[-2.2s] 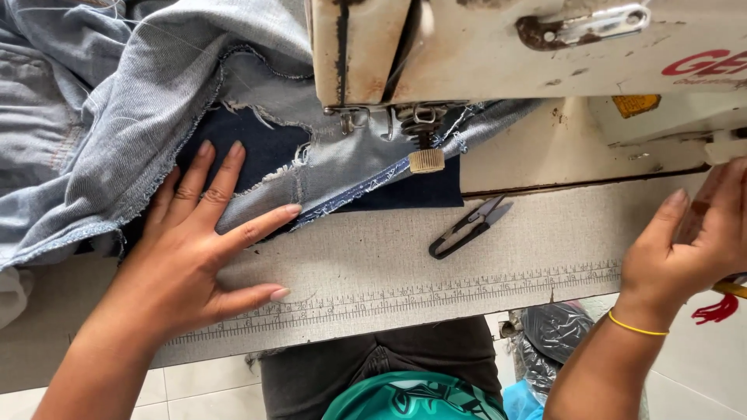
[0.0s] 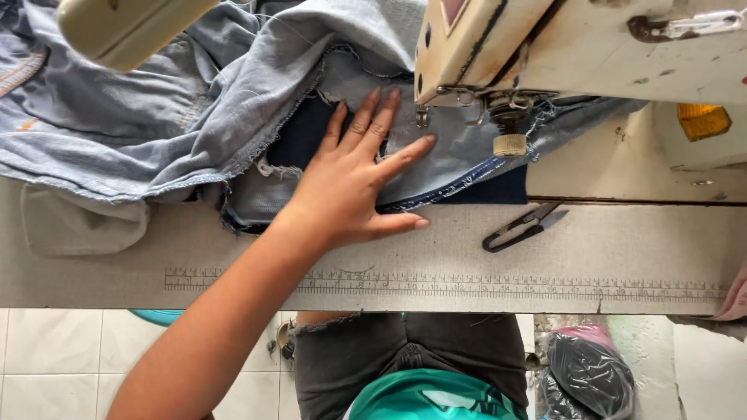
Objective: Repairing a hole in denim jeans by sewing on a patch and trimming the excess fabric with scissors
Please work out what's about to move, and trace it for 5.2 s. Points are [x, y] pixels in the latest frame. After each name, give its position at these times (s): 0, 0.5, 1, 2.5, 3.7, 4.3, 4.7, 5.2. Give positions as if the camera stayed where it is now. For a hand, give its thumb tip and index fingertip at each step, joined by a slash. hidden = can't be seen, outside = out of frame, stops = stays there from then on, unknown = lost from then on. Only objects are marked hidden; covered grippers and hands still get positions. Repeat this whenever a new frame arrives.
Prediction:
light blue denim jeans with patch: [268, 105] [293, 146] [295, 170] [270, 178] [289, 163] [293, 162] [302, 162] [257, 167]
black thread snips: [524, 228] [524, 228] [524, 228] [346, 230] [404, 207] [388, 203] [424, 186] [354, 156]
left hand: [431, 225]/[437, 135] [457, 291]/[454, 187] [440, 325]/[420, 227] [353, 250]/[349, 210] [418, 205]/[401, 199] [412, 208]/[399, 199] [441, 198]/[418, 192] [363, 163]/[352, 154]

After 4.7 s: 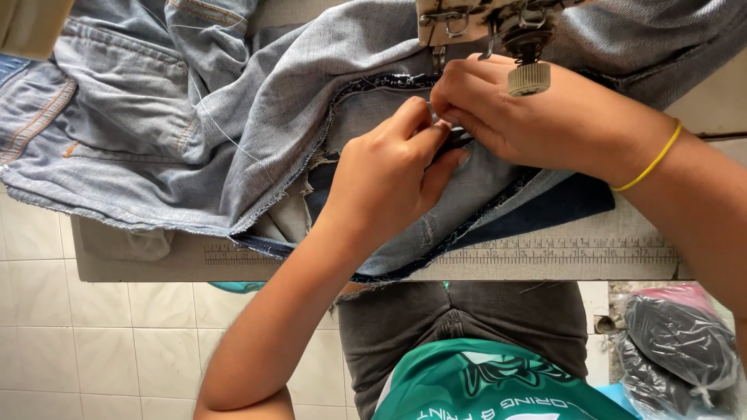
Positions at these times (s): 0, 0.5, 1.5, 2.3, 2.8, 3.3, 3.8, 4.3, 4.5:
light blue denim jeans with patch: [303, 128] [255, 138] [286, 163] [270, 151] [270, 151] [263, 169] [277, 169] [247, 172] [247, 172]
black thread snips: [452, 140] [369, 114] [236, 83] [409, 263] [384, 343] [330, 314] [347, 310] [314, 318] [359, 194]
left hand: [461, 152]/[436, 147] [364, 121]/[353, 113] [244, 120]/[208, 84] [397, 274]/[389, 223] [358, 302]/[357, 288] [292, 286]/[305, 282] [308, 315]/[316, 275] [292, 285]/[292, 252] [320, 184]/[349, 147]
right hand: [449, 115]/[450, 111] [456, 130]/[451, 126] [383, 226]/[346, 159] [477, 198]/[458, 150] [377, 201]/[383, 199] [410, 294]/[385, 268] [390, 283]/[338, 281] [478, 273]/[456, 229] [546, 188]/[534, 139]

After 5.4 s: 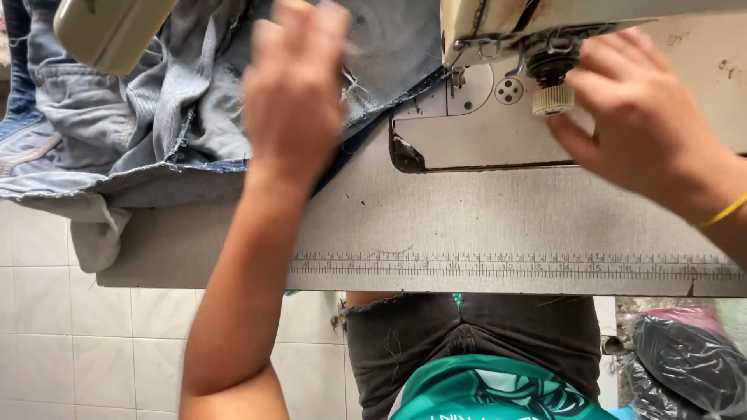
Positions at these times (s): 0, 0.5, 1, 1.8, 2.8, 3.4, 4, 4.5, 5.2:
light blue denim jeans with patch: [216, 99] [160, 121] [187, 207] [216, 208] [203, 243] [216, 261] [179, 247] [156, 264] [170, 257]
black thread snips: [347, 84] [213, 63] [192, 350] hidden [237, 296] [260, 337] [238, 310] [238, 301] [223, 321]
left hand: [359, 70]/[330, 19] [236, 47]/[236, 85] [251, 293]/[263, 289] [381, 254]/[355, 254] [272, 295]/[246, 259] [285, 318]/[243, 287] [267, 297]/[219, 252] [272, 284]/[218, 244] [251, 302]/[201, 263]
right hand: [557, 114]/[582, 102] [363, 122]/[332, 72] [371, 229]/[363, 209] [450, 198]/[444, 204] [435, 284]/[434, 274] [313, 323]/[282, 284] [317, 303]/[292, 264] [333, 316]/[328, 297] [337, 283]/[347, 270]

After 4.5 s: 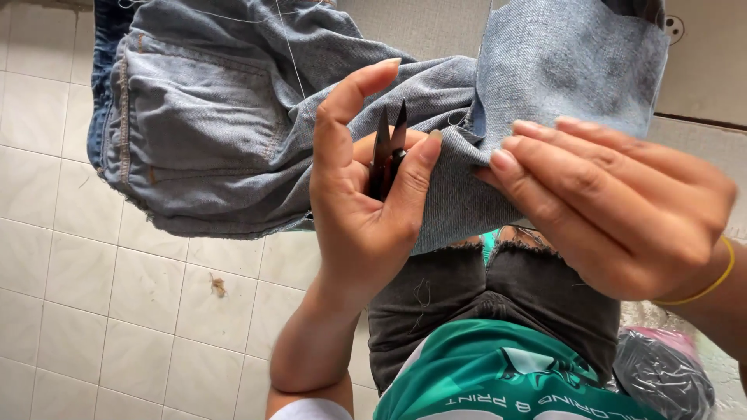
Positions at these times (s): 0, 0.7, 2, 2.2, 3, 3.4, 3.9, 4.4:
light blue denim jeans with patch: [327, 76] [334, 78] [388, 88] [389, 87] [395, 105] [414, 96] [427, 93] [440, 91]
black thread snips: [386, 154] [369, 169] [378, 163] [378, 162] [480, 202] [492, 166] [516, 173] [541, 181]
left hand: [432, 141]/[388, 79] [411, 153]/[365, 96] [412, 139]/[365, 86] [414, 137]/[366, 85] [478, 194]/[461, 168] [485, 161]/[461, 179] [476, 139]/[461, 205] [551, 180]/[497, 194]
right hand: [505, 184]/[496, 167] [505, 157]/[519, 145] [520, 160]/[504, 158] [514, 180]/[499, 156] [533, 161]/[529, 160] [549, 162]/[540, 161] [554, 167]/[552, 163] [561, 154]/[560, 155]

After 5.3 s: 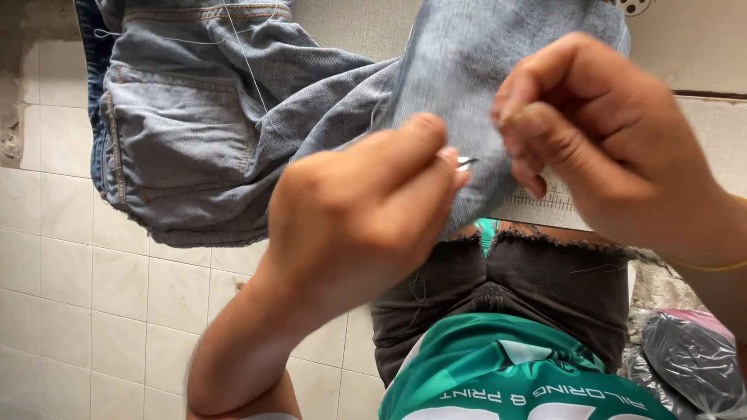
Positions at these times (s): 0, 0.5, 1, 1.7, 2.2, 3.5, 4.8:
light blue denim jeans with patch: [356, 93] [362, 79] [352, 102] [356, 105] [321, 119] [310, 108] [342, 90]
black thread snips: [461, 163] [347, 148] [432, 187] hidden hidden [341, 190] [284, 58]
left hand: [461, 159]/[424, 187] [389, 126]/[378, 106] [430, 187]/[422, 165] [434, 174]/[420, 220] [436, 185]/[420, 155] [376, 185]/[343, 122] [324, 71]/[289, 7]
right hand: [524, 114]/[518, 114] [445, 239]/[468, 226] [506, 233]/[507, 216] [501, 237]/[509, 220] [466, 136]/[484, 129] [406, 239]/[402, 194] [536, 99]/[551, 85]

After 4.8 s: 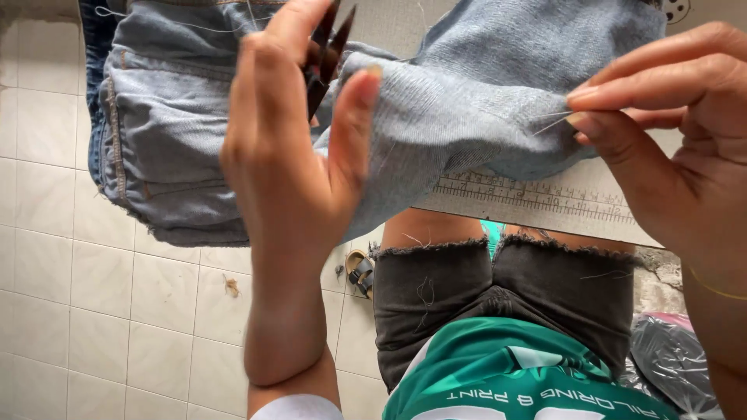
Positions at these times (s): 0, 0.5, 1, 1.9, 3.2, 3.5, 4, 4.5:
light blue denim jeans with patch: [391, 99] [405, 77] [419, 54] [372, 102] [343, 108] [362, 110] stops
black thread snips: [323, 61] [530, 146] [550, 100] [382, 269] [273, 145] [381, 203] [400, 190] [417, 179]
left hand: [368, 77]/[332, 5] [504, 112]/[474, 180] [551, 91]/[523, 85] [384, 255]/[375, 243] [296, 126]/[259, 110] [382, 200]/[366, 167] [421, 195]/[401, 183] [420, 183]/[405, 167]

